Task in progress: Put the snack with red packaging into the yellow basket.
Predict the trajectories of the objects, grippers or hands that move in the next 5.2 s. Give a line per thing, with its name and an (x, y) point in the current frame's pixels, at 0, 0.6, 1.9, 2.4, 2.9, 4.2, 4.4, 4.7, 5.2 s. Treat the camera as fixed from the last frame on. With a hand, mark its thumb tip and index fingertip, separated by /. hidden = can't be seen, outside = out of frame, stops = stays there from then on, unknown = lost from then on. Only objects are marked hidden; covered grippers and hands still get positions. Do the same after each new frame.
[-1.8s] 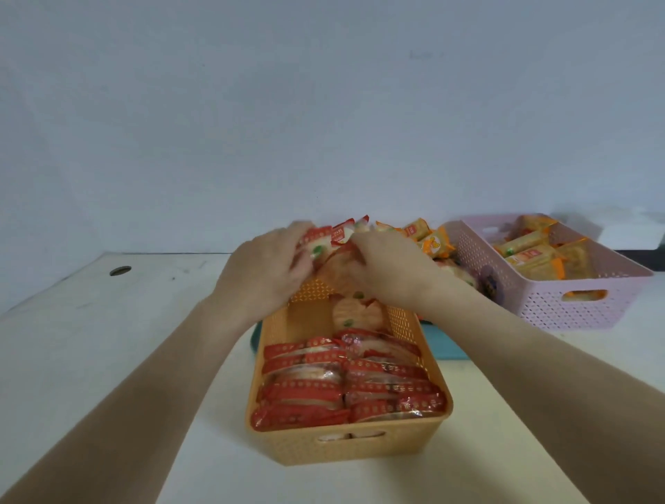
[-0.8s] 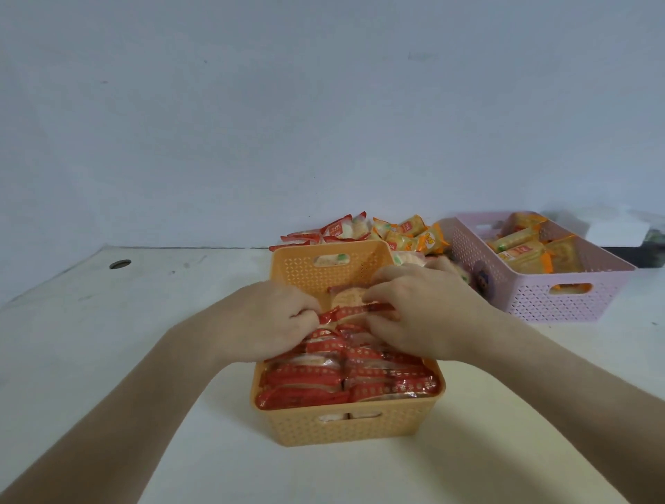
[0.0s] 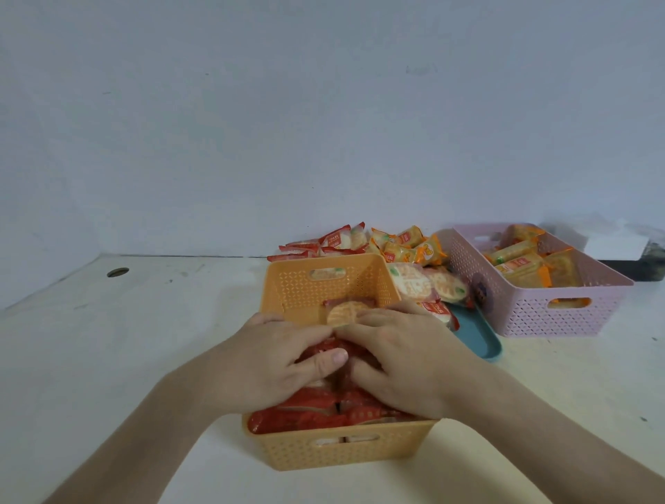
bunch of red rice cracker packets: (303, 250) (303, 250) (321, 274) (352, 304) (309, 274) stops
red rice cracker packet: (412, 282) (412, 282) (412, 282) (412, 282) (406, 237) (313, 309) (314, 312) (314, 323) (310, 326)
red rice cracker packet: hidden hidden hidden hidden hidden hidden (332, 291) (352, 292) (356, 317)
left hand: (348, 351)/(347, 350) (292, 266)/(272, 253) (339, 294)/(328, 241) (350, 281)/(357, 288) (411, 250)/(405, 228) (314, 308)/(327, 291) (328, 312)/(320, 301) (318, 315)/(313, 307) (320, 324)/(322, 313)
right hand: (345, 356)/(331, 337) (356, 248)/(354, 228) (330, 295)/(336, 262) (413, 330)/(414, 308) (429, 232)/(429, 225) (336, 302)/(327, 262) (341, 301)/(336, 271) (354, 268)/(341, 249) (362, 313)/(337, 309)

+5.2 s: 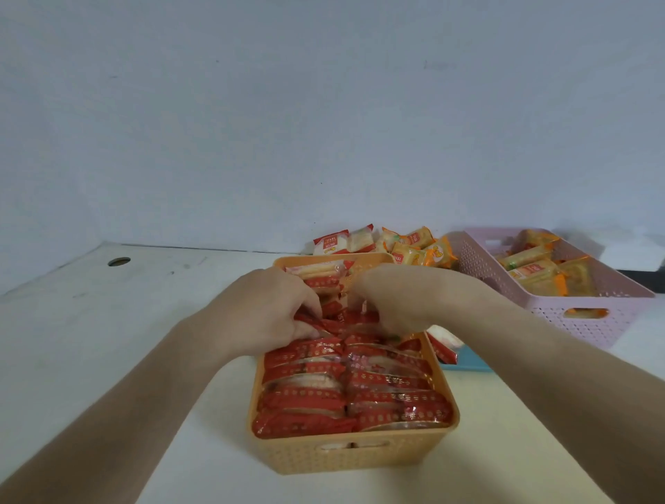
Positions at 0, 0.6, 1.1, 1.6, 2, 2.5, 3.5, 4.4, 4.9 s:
red rice cracker packet: hidden (322, 291) (317, 290) (371, 257) (373, 255) (364, 286) (375, 307) (375, 307) (379, 320)
red rice cracker packet: hidden hidden hidden (307, 307) (317, 295) (304, 278) (301, 315) (303, 316) (307, 321)
left hand: (327, 326)/(329, 315) (309, 307)/(323, 312) (330, 316)/(330, 272) (318, 300)/(330, 283) (313, 293)/(310, 267) (305, 275)/(318, 254) (311, 296)/(344, 299) (335, 301)/(345, 283) (349, 282)/(344, 288)
right hand: (370, 316)/(344, 310) (378, 309)/(346, 300) (319, 295)/(337, 296) (404, 239)/(382, 226) (402, 251)/(390, 240) (357, 280)/(354, 274) (377, 285)/(359, 289) (345, 301)/(340, 291) (360, 281)/(371, 285)

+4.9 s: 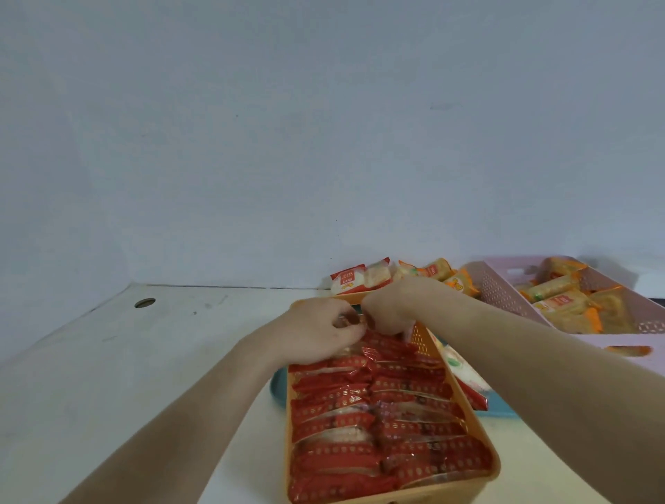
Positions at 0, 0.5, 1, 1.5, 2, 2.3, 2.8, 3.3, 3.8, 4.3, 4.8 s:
red rice cracker packet: hidden hidden (364, 309) (381, 290) (379, 335) (380, 338) (380, 339) (379, 353) (383, 339) stops
red rice cracker packet: (464, 374) (464, 374) (464, 374) (464, 374) (464, 374) (464, 374) (464, 374) (464, 374) (464, 374) (445, 275) (372, 242)
red rice cracker packet: hidden hidden hidden hidden hidden hidden hidden hidden hidden (363, 289) (348, 288)
red rice cracker packet: hidden hidden hidden hidden hidden hidden hidden hidden (378, 274) (378, 274) (360, 274)
left hand: (369, 325)/(364, 330) (369, 337)/(371, 346) (365, 337)/(363, 353) (358, 332)/(356, 323) (347, 346)/(352, 347) (352, 349)/(342, 361) (360, 362)/(331, 366) (355, 355)/(347, 361) (280, 287)/(300, 285) (319, 305)/(324, 304) (344, 282)/(336, 267)
right hand: (380, 322)/(391, 327) (382, 329)/(379, 331) (369, 284)/(372, 288) (410, 284)/(417, 284) (367, 331)/(372, 321) (382, 338)/(364, 308) (371, 354)/(351, 323) (363, 354)/(357, 337) (442, 315)/(433, 294) (425, 288)/(435, 259) (373, 242)/(372, 251)

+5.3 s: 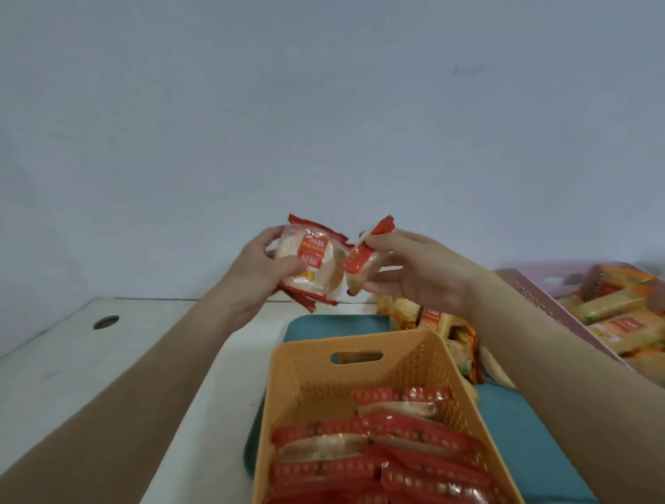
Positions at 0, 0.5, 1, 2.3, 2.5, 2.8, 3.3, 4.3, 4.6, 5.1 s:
red rice cracker packet: (368, 257) (449, 391) (480, 347) (378, 390) (404, 397) (420, 405) hidden hidden hidden hidden
red rice cracker packet: (312, 272) (333, 375) (335, 474) (291, 342) (322, 373) (318, 389) (327, 370) (327, 401) (320, 409) hidden
red rice cracker packet: (310, 256) (305, 472) outside outside outside outside outside outside outside (433, 318)
red rice cracker packet: (324, 260) (350, 374) outside stops
left hand: (305, 267)/(300, 232) (325, 447)/(317, 302) outside/(315, 447) (281, 346)/(272, 320) (335, 388)/(310, 370) (327, 413)/(326, 368) (341, 387)/(358, 344) (346, 423)/(347, 395) (351, 398)/(350, 389) (386, 375)/(378, 365)
right hand: (363, 242)/(355, 248) (426, 298)/(420, 318) (495, 252)/(482, 281) (348, 360)/(353, 369) (352, 381)/(360, 363) (398, 388)/(383, 366) (409, 381)/(387, 366) (420, 375)/(388, 362) outside/(373, 435) (432, 275)/(427, 292)

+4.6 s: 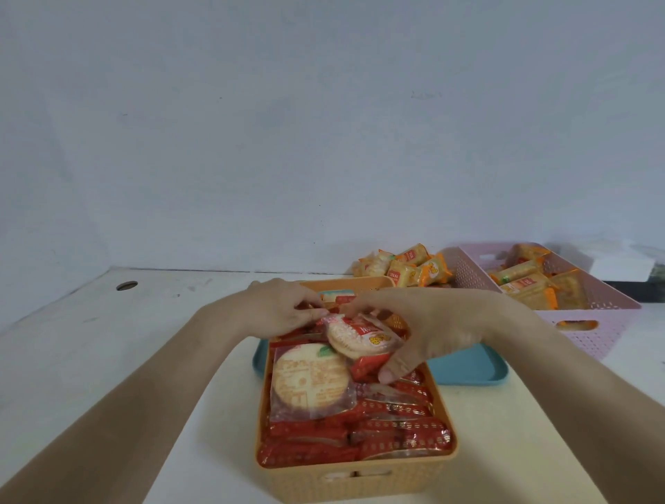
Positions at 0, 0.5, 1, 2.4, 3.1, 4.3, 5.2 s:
red rice cracker packet: (364, 341) (373, 243) (364, 299) (362, 313) hidden hidden hidden
red rice cracker packet: (311, 380) (311, 380) (311, 380) (316, 388) (326, 260) hidden (336, 296)
red rice cracker packet: (447, 310) (447, 310) (447, 310) (447, 310) hidden (443, 306) (398, 250)
left hand: (330, 309)/(329, 310) (353, 297)/(349, 297) (347, 300)/(348, 304) (328, 447)/(339, 344) (308, 274)/(295, 244) (428, 303)/(434, 308) (361, 254)/(351, 245)
right hand: (375, 378)/(341, 318) (380, 228)/(379, 243) (359, 296)/(369, 296) (350, 438)/(306, 332) (336, 253)/(334, 241) (450, 328)/(440, 294) (408, 250)/(405, 232)

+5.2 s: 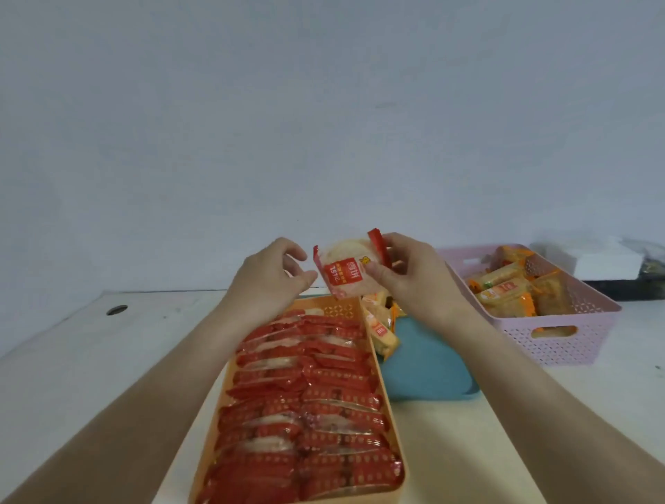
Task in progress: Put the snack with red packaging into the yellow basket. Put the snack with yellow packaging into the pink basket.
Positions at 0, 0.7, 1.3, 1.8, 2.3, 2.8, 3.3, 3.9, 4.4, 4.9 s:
yellow plastic basket: (301, 414) (301, 414) (301, 414) (301, 414) (285, 420) (233, 372) (208, 363) (177, 333) (187, 325) (178, 328)
red rice cracker packet: (349, 266) (320, 311) (327, 317) (326, 317) (317, 326) hidden hidden hidden hidden hidden
yellow snack packet: hidden hidden hidden hidden (377, 330) (377, 330) (377, 330) (377, 330) (377, 330) (354, 319)
left hand: (320, 271)/(310, 262) (293, 304)/(303, 306) (299, 348)/(295, 299) (310, 356)/(293, 306) (220, 398)/(255, 387) (174, 356)/(191, 345) (128, 376)/(156, 346) (111, 324)/(119, 309) (197, 299)/(213, 292) (325, 353)/(340, 337)
right hand: (365, 264)/(363, 246) (333, 307)/(329, 310) (332, 308)/(326, 298) (303, 347)/(325, 313) (328, 363)/(319, 378) (270, 351)/(267, 330) (223, 343)/(234, 317) (179, 327)/(175, 308) (188, 323)/(211, 301) (351, 327)/(354, 299)

